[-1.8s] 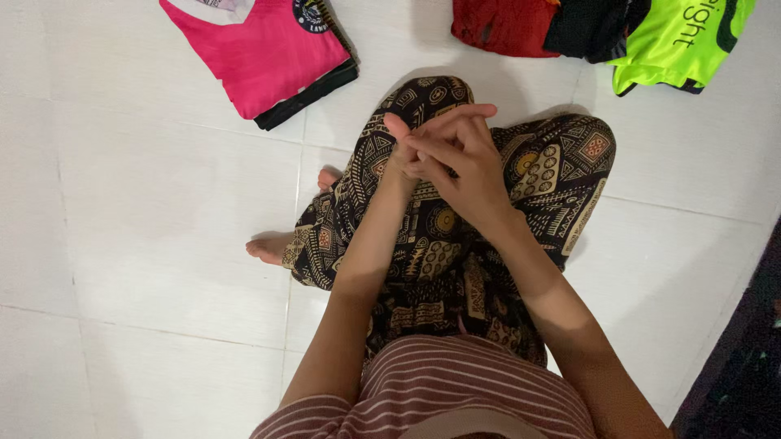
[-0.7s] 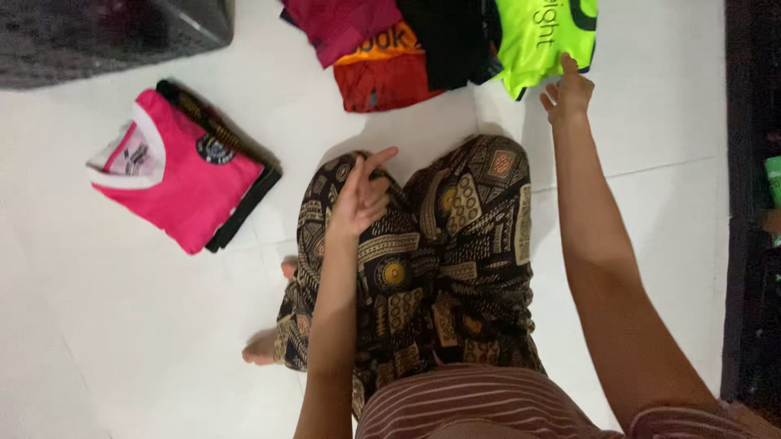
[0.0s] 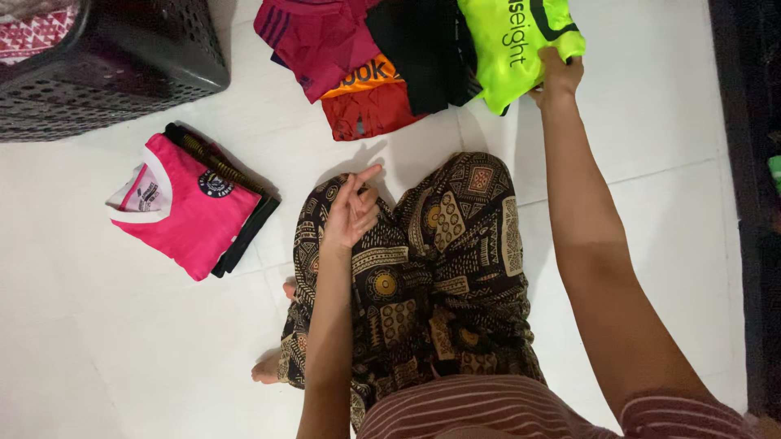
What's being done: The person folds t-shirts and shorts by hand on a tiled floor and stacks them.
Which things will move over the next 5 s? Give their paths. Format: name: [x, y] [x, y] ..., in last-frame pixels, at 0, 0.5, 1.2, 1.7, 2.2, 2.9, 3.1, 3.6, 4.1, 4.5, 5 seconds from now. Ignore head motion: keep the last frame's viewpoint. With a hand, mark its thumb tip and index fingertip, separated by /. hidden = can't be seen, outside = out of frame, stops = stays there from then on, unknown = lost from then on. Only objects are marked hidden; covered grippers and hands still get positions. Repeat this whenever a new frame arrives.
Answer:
neon green shirt with black trim: [520, 39] [473, 133] [465, 253] [479, 261] [468, 246] [498, 218] [571, 182] [577, 154] [586, 163] stops
navy jersey with red trim: hidden [535, 58] [535, 58] [535, 58] [535, 58] [535, 58] [535, 58] [535, 58] [553, 16] [453, 126] [325, 286]
left hand: [349, 177]/[377, 169] [392, 173]/[441, 169] [395, 212]/[406, 204] [430, 218]/[420, 215] [419, 209]/[405, 186] [462, 186]/[443, 185] [528, 144]/[509, 132] [534, 130]/[512, 118] [461, 153]/[466, 144] [391, 149]/[428, 142] [267, 260]/[296, 238]
right hand: [543, 50]/[559, 39] [509, 194]/[504, 170] [533, 233]/[544, 230] [544, 224]/[553, 227] [527, 207]/[536, 186] [534, 217]/[543, 192] [605, 186]/[630, 156] [628, 117]/[639, 112] [578, 34]/[578, 32] [476, 203]/[462, 169] [416, 319]/[383, 313]

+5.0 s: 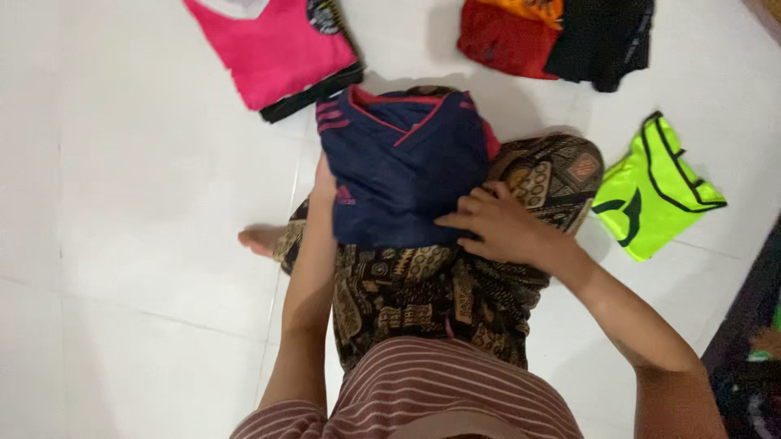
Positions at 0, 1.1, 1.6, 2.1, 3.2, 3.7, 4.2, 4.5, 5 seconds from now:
navy jersey with red trim: [400, 168] [388, 146] [437, 113] [437, 121] [466, 188] [474, 184] [434, 228] stops
left hand: [328, 123]/[364, 118] [329, 94]/[337, 107] [295, 101]/[301, 99] [311, 151]/[336, 149] [335, 171]/[332, 156] [372, 166]/[399, 122] [364, 245]/[352, 239] [437, 124]/[420, 112] [465, 131]/[435, 113]
right hand: [464, 244]/[439, 223] [413, 209]/[433, 152] [589, 85]/[598, 54] [483, 123]/[506, 123] [601, 226]/[645, 223] [549, 204]/[544, 172] [559, 288]/[560, 275] [540, 197]/[551, 188] [486, 204]/[497, 153]

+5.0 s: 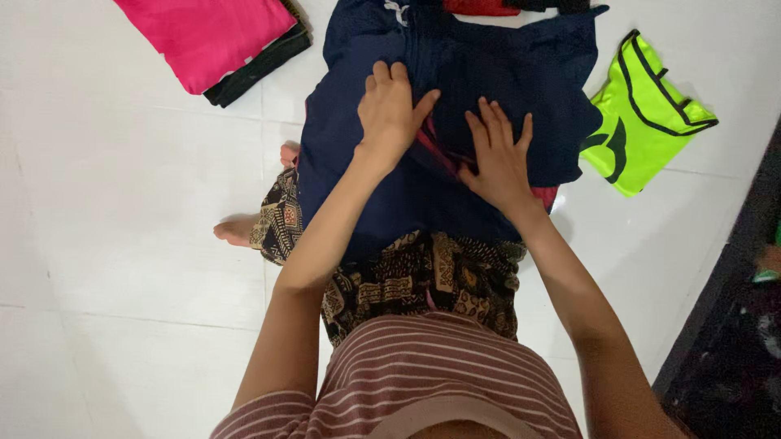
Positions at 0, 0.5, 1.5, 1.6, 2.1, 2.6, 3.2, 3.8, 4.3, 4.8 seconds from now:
navy jersey with red trim: [415, 201] [415, 201] [415, 201] [415, 201] [415, 201] [415, 201] [415, 201] [424, 206] [453, 152] [453, 110]
navy shorts with red stripe and white drawstring: [498, 98] [493, 101] [506, 113] [495, 106] [492, 115] [537, 65] [465, 107] [494, 46] stops
left hand: [435, 95]/[400, 78] [390, 106]/[372, 117] [399, 100]/[386, 98] [397, 104]/[387, 102] [387, 115]/[396, 107] unknown
right hand: [465, 172]/[472, 116] [588, 176]/[588, 137] [576, 171]/[585, 160] [514, 197]/[529, 160] [533, 218]/[526, 187] [674, 116]/[697, 74] [563, 201]/[557, 159] [522, 233]/[546, 196] [623, 185]/[625, 178] [616, 161]/[611, 143]

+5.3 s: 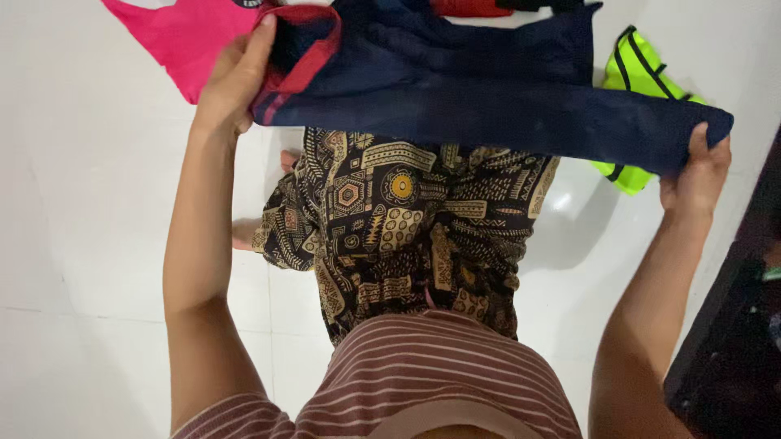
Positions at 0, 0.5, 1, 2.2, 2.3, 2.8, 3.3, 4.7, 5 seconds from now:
navy jersey with red trim: [470, 98] [441, 106] [389, 103] [467, 69] [472, 66] [438, 76] [397, 110] [333, 101] [380, 104]
left hand: [264, 24]/[280, 41] [297, 77]/[287, 81] [277, 110]/[284, 86] [277, 130]/[278, 135] [278, 131]/[280, 136] [275, 124]/[270, 125] [280, 182]/[278, 185] [267, 95]/[325, 112] [298, 103]/[309, 99]
right hand: [691, 126]/[688, 117] [647, 129]/[647, 121] [310, 103]/[294, 80] [586, 104]/[595, 103] [597, 97]/[610, 94] [562, 138]/[566, 101] [558, 195]/[545, 157] [401, 160]/[370, 150] [356, 185]/[336, 159]

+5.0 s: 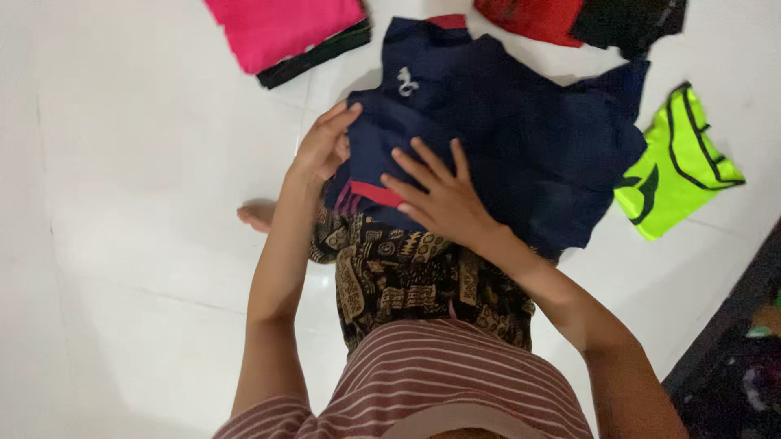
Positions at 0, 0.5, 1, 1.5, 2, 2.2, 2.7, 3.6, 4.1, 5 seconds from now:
navy jersey with red trim: [488, 144] [493, 158] [482, 158] [483, 152] [492, 144] [488, 144] [492, 139] [467, 170] [487, 187] [476, 163]
left hand: [360, 111]/[369, 109] [371, 54]/[382, 65] outside/[407, 5] outside/[402, 0] outside outside [381, 4]/outside [300, 146]/[318, 150] [351, 112]/[369, 117] [325, 75]/[362, 108]
right hand: [407, 203]/[394, 175] [632, 88]/[627, 85] [611, 109]/[606, 75] [617, 101]/[619, 91] [625, 119]/[638, 95] [636, 117]/[650, 97] [651, 104]/[656, 88] [480, 183]/[488, 160] [390, 216]/[383, 197] [448, 110]/[445, 104]

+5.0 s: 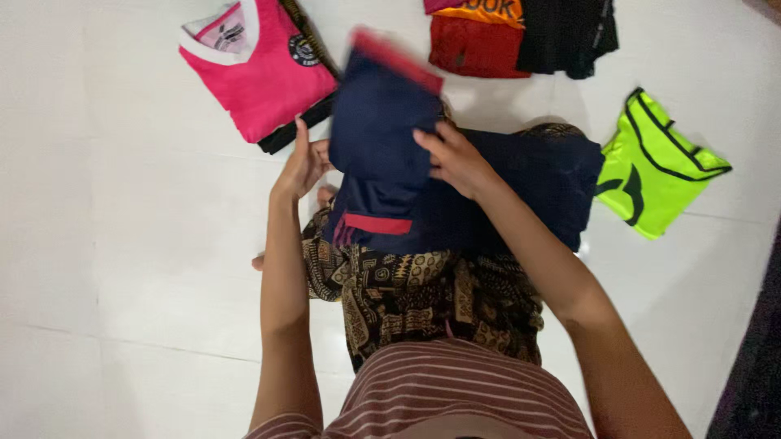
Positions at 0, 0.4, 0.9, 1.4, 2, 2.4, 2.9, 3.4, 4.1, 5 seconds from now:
navy jersey with red trim: [458, 183] [453, 184] [450, 189] [447, 204] [448, 203] [450, 200] [521, 202] [495, 195] [486, 197] [532, 201]
left hand: [312, 129]/[349, 152] [313, 193]/[320, 188] [319, 217]/[321, 217] [324, 154]/[323, 158] [429, 201]/[427, 157] [429, 198]/[428, 154] [459, 191]/[462, 156] [462, 184]/[471, 172] [498, 193]/[481, 180] [522, 206]/[516, 186]
right hand: [419, 139]/[418, 135] [415, 196]/[417, 175] [420, 218]/[428, 201] [485, 177]/[496, 151] [556, 211]/[538, 225] [555, 217]/[544, 221] [689, 217]/[685, 198] [554, 226]/[576, 203] [518, 217]/[512, 204] [623, 226]/[629, 194]

